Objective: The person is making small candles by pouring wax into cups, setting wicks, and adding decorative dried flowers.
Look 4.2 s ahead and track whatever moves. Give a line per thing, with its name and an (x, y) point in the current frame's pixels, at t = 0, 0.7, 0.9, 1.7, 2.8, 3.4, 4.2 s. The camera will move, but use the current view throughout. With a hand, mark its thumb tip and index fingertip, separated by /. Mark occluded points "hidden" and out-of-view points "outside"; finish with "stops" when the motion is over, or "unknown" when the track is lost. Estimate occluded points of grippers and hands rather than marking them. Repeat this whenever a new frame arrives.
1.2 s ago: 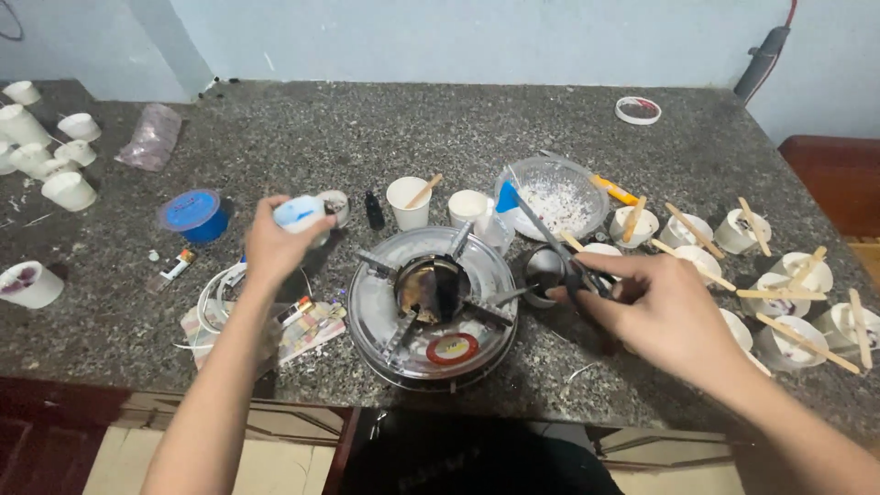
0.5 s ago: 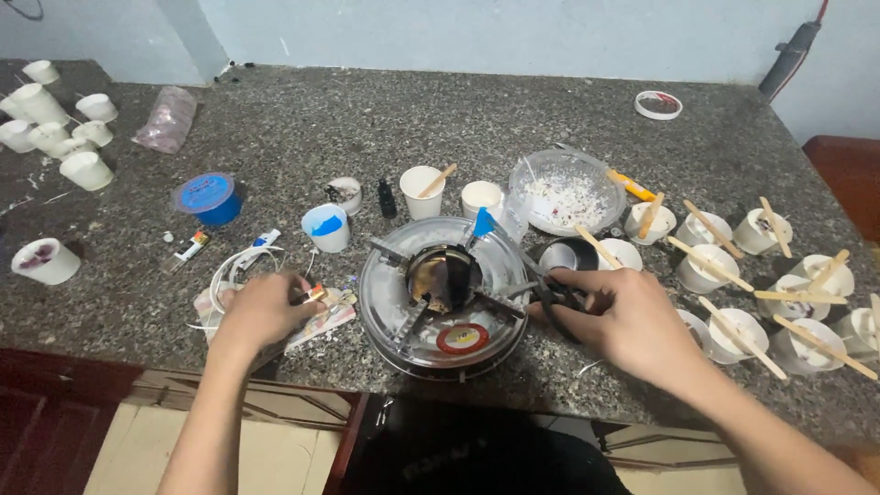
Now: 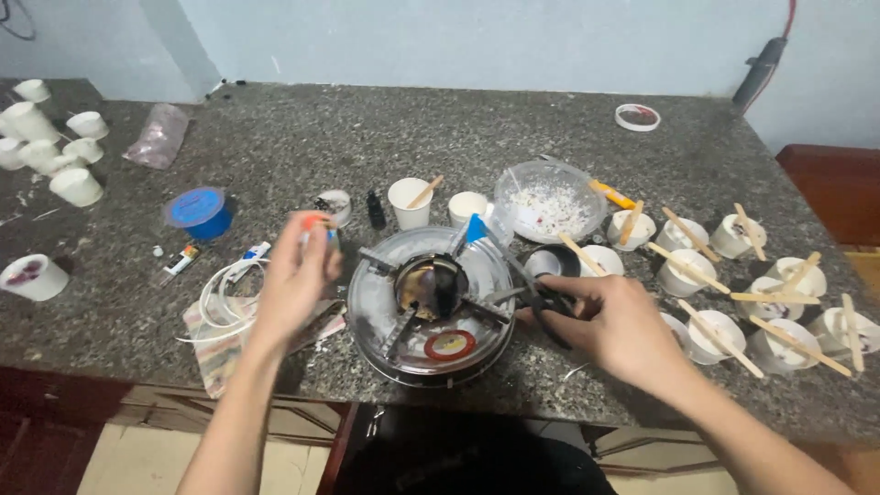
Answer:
black-handled scissors: (525, 281) (535, 259) (524, 260) (481, 292) (494, 293) (511, 296) (351, 286)
blue fuel gel piece: (476, 228) (473, 201) (464, 202) (446, 272) (448, 273) (448, 290) (448, 290)
lighter with orange button: (315, 235) (448, 247) (443, 248) (294, 255) (289, 264) (284, 269) (311, 306)
left hand: (315, 223)/(340, 226) (443, 211)/(449, 262) (439, 215)/(447, 264) (264, 215)/(303, 269) (268, 223)/(303, 274) (267, 229)/(303, 281) (355, 297)/(368, 302)
right hand: (548, 315)/(545, 283) (555, 303)/(544, 264) (545, 301)/(534, 261) (502, 321)/(508, 296) (523, 320)/(530, 299) (534, 318)/(538, 289) (434, 405)/(432, 379)

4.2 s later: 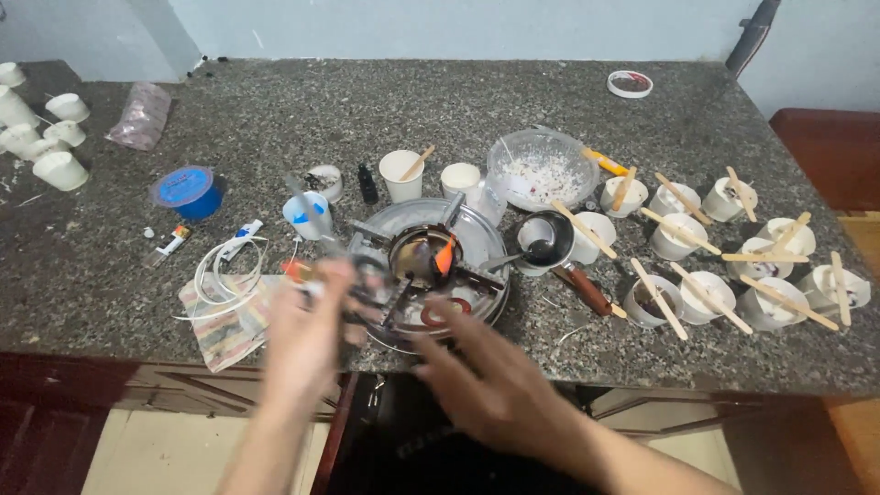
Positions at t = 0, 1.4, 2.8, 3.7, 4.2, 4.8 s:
black-handled scissors: (344, 258) (303, 266) (286, 288) stops
small melting pot with wooden handle: (546, 241) (542, 225) (507, 217) (435, 249) stops
metal spoon: (518, 256) (520, 244) (514, 189) (409, 244) (416, 243) (409, 270)
left hand: (350, 272)/(363, 277) (304, 279)/(270, 280) (477, 210)/(469, 220) (399, 241)/(406, 228) (404, 225)/(406, 212) (313, 212)/(312, 204)
right hand: (431, 371)/(429, 346) (589, 287)/(596, 275) (551, 270)/(558, 262) (463, 317)/(484, 302) (506, 307)/(525, 292) (631, 256)/(639, 246)

